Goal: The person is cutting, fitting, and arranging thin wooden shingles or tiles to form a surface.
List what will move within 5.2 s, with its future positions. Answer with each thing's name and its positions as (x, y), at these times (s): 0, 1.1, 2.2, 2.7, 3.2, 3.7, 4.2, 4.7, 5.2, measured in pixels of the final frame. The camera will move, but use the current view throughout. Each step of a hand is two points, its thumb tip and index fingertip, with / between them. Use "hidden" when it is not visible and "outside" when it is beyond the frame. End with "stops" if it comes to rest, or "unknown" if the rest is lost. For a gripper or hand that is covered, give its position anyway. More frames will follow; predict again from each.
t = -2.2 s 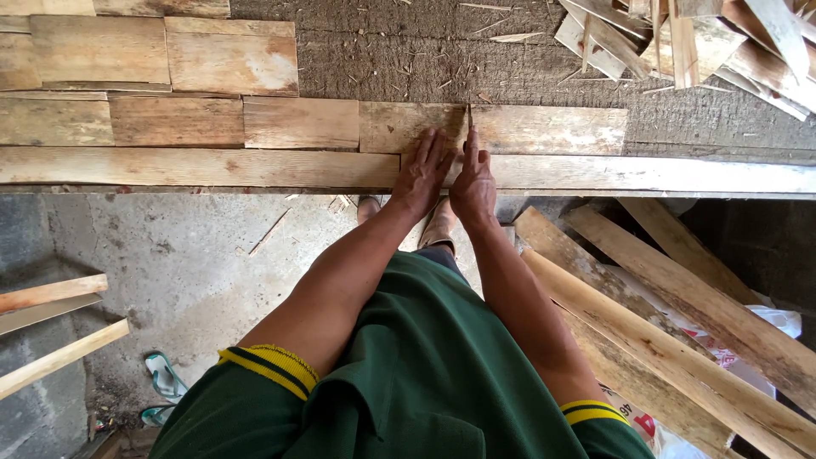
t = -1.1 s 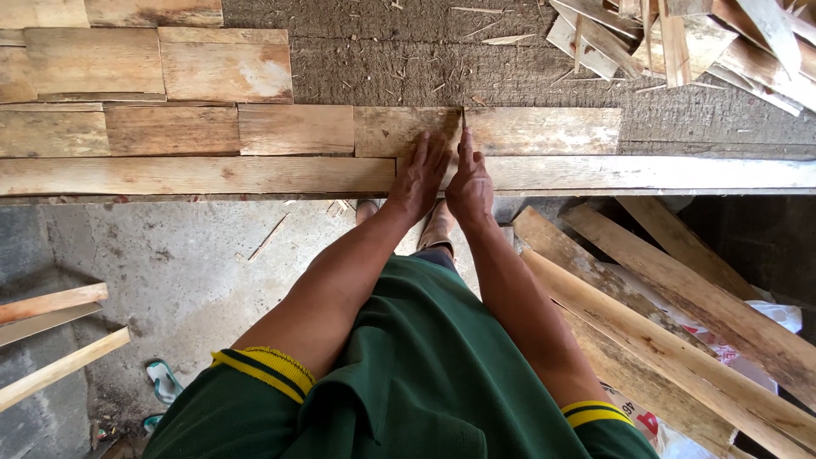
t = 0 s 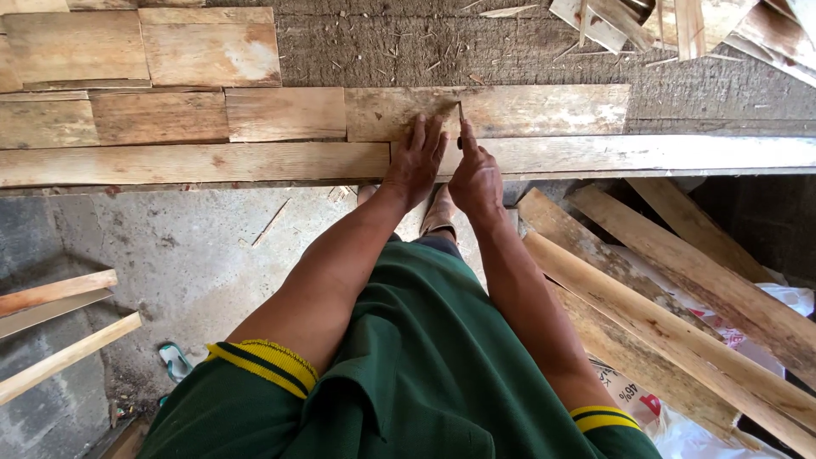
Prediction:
red utility knife: (462, 128) (462, 160) (460, 115) (457, 117) (456, 129) (458, 155) (464, 166) (466, 118) (461, 113)
right hand: (468, 166)/(467, 119) (459, 193)/(468, 152) (468, 152)/(467, 105) (466, 148)/(462, 103) (464, 163)/(458, 122) (465, 187)/(460, 148) (465, 193)/(466, 157) (473, 154)/(476, 110) (470, 152)/(471, 103)

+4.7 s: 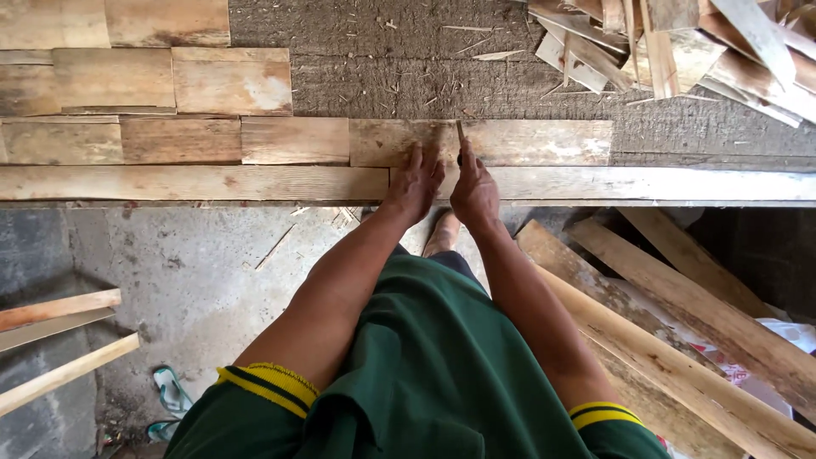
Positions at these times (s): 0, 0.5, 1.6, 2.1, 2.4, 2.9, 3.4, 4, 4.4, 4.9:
red utility knife: (462, 145) (457, 141) (456, 166) (455, 181) (454, 185) (461, 156) (458, 142) (454, 164) (452, 182) (457, 183)
right hand: (468, 179)/(470, 138) (465, 177)/(466, 132) (458, 201)/(458, 155) (453, 210)/(453, 170) (462, 208)/(457, 174) (467, 182)/(465, 142) (463, 173)/(464, 131) (462, 198)/(459, 150) (456, 212)/(456, 167) (463, 204)/(458, 172)

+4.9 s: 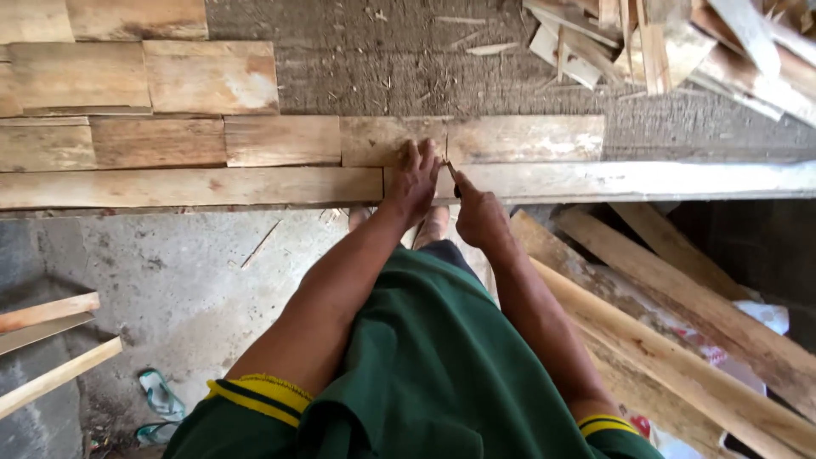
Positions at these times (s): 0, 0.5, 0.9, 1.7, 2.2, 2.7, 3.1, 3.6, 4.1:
red utility knife: (456, 182) (454, 140) (454, 140) (482, 165) (602, 123) (670, 104) (636, 196) (681, 149) (648, 210)
long stained wood veneer piece: (525, 139) (525, 139) (525, 139) (525, 139) (527, 133) (559, 129) (543, 171) (566, 137) (545, 171)
right hand: (464, 204)/(458, 171) (465, 170)/(463, 131) (464, 175)/(460, 129) (497, 188)/(490, 165) (593, 142)/(599, 145) (643, 134)/(647, 125) (609, 208)/(615, 208) (659, 139)/(664, 141) (610, 211)/(614, 211)

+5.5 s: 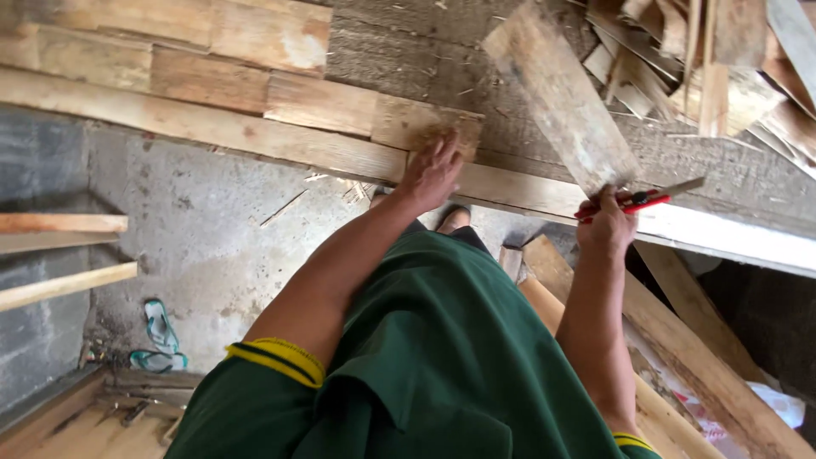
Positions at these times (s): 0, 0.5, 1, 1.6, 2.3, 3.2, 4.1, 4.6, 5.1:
red utility knife: (641, 200) (630, 218) (619, 231) (566, 123) (523, 83) outside outside outside outside
long stained wood veneer piece: (561, 99) (561, 111) (546, 129) (434, 90) (406, 48) outside outside stops
left hand: (456, 188)/(456, 153) (457, 180)/(452, 148) (415, 190)/(414, 175) (333, 92)/(338, 90) (303, 59)/(307, 61) outside outside outside outside
right hand: (610, 185)/(619, 194) (606, 202)/(611, 208) (593, 213)/(602, 221) (532, 122)/(542, 122) (493, 84)/(508, 70) (465, 8)/outside (463, 4)/outside stops

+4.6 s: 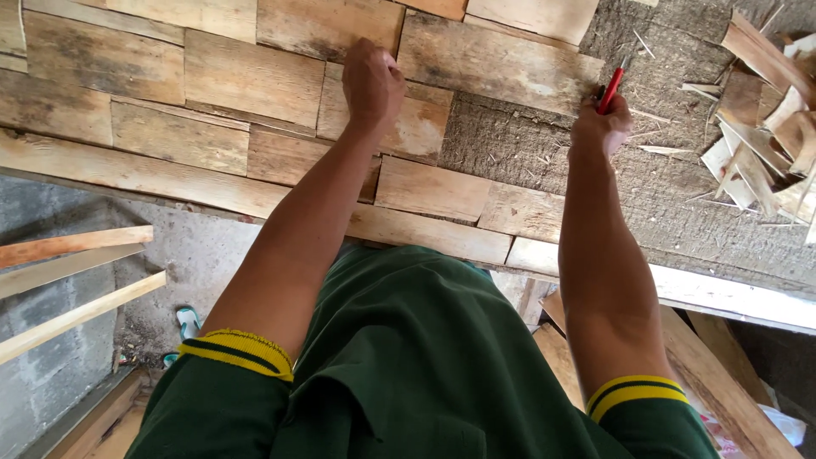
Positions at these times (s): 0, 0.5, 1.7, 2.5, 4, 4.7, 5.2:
red utility knife: (612, 87) (610, 86) (607, 93) (603, 94) (525, 82) stops
left hand: (392, 68)/(387, 59) (391, 70)/(388, 67) (389, 72)/(385, 64) (387, 68)/(389, 69) (488, 78)/(508, 54) (481, 83)/(497, 75) (485, 83)/(499, 73)
right hand: (592, 98)/(593, 90) (587, 97)/(592, 91) (583, 100)/(586, 96) (580, 99)/(586, 99) (524, 130)/(537, 79) (516, 135)/(535, 77) (509, 134)/(532, 79)

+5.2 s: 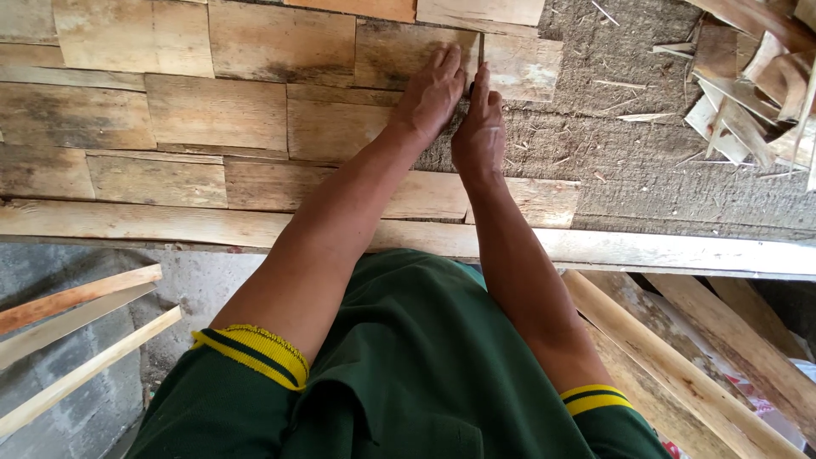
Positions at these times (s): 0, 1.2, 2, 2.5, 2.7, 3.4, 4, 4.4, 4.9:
red utility knife: (481, 68) (475, 72) (472, 97) (470, 115) (471, 119) (479, 71) (474, 75) (476, 81) (473, 105)
left hand: (445, 78)/(457, 66) (444, 86)/(451, 82) (465, 66)/(455, 73) (455, 77)/(466, 80) (460, 82)/(458, 83) (452, 81)/(457, 48) (449, 99)/(449, 93) (449, 94)/(450, 87) (461, 84)/(462, 80)
right hand: (478, 124)/(489, 66) (480, 114)/(485, 63) (481, 140)/(476, 90) (476, 159)/(474, 110) (478, 162)/(476, 118) (483, 109)/(488, 62) (485, 113)/(484, 62) (487, 117)/(483, 71) (486, 132)/(478, 85)

